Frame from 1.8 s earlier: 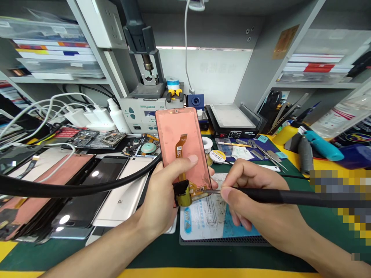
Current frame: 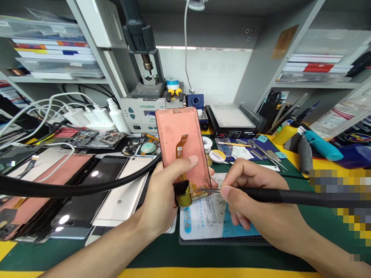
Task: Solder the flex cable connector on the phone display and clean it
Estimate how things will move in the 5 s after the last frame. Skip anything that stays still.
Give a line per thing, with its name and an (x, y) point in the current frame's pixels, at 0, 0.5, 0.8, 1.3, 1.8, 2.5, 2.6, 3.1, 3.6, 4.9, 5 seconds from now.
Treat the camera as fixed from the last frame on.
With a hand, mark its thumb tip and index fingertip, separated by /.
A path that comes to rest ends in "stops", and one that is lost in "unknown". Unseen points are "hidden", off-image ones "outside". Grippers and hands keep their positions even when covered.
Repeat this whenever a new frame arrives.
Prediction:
black-handled soldering iron: (284, 197) (284, 197) (286, 198) (286, 202) stops
left hand: (199, 157)/(208, 163) (200, 156)/(207, 160) (198, 156)/(207, 158) (196, 155)/(207, 152) (196, 155)/(206, 150) (196, 156)/(203, 147) (196, 155)/(203, 147) (197, 156)/(207, 152) stops
right hand: (219, 191)/(230, 196) (217, 192)/(229, 196) (219, 191)/(231, 197) (215, 194)/(226, 200) (213, 197)/(223, 201) (215, 194)/(224, 200) (214, 196)/(224, 200) (215, 191)/(226, 200) (213, 192)/(225, 201) (213, 190)/(226, 200) (212, 189)/(226, 199)

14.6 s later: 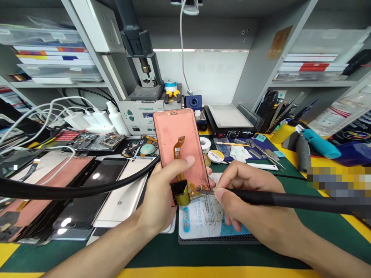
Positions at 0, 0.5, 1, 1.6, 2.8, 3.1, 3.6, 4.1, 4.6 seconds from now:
left hand: (195, 158)/(201, 145) (194, 158)/(202, 151) (195, 158)/(202, 151) (195, 157)/(202, 148) (196, 158)/(203, 150) (196, 157)/(201, 146) (194, 158)/(203, 153) stops

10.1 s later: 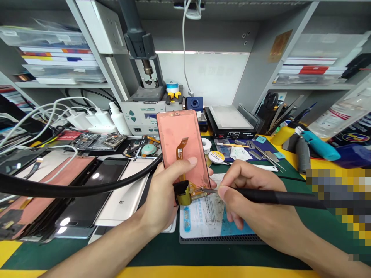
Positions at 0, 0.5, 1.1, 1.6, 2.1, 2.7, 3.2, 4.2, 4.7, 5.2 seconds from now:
phone display with copper-pink back and flex cable: (183, 154) (183, 155) (183, 155) (183, 155) (183, 154) (183, 155) (180, 155) (172, 159) (168, 155) (168, 146)
black-handled soldering iron: (283, 198) (282, 198) (283, 197) (283, 198) (282, 198) (294, 187) (306, 145) (224, 89) (205, 88) (201, 108)
left hand: (197, 158)/(206, 150) (197, 158)/(205, 150) (197, 159)/(206, 152) (197, 159)/(204, 152) (196, 159)/(203, 151) (196, 159)/(203, 154) (190, 154)/(201, 153) (186, 156)/(195, 156) (181, 152)/(187, 152) (178, 144)/(190, 145)
right hand: (217, 191)/(228, 197) (217, 192)/(226, 196) (219, 194)/(228, 199) (219, 190)/(228, 198) (219, 190)/(226, 198) (226, 184)/(236, 192) (239, 147)/(247, 152) (208, 91)/(210, 94) (191, 88)/(195, 92) (201, 125)/(202, 143)

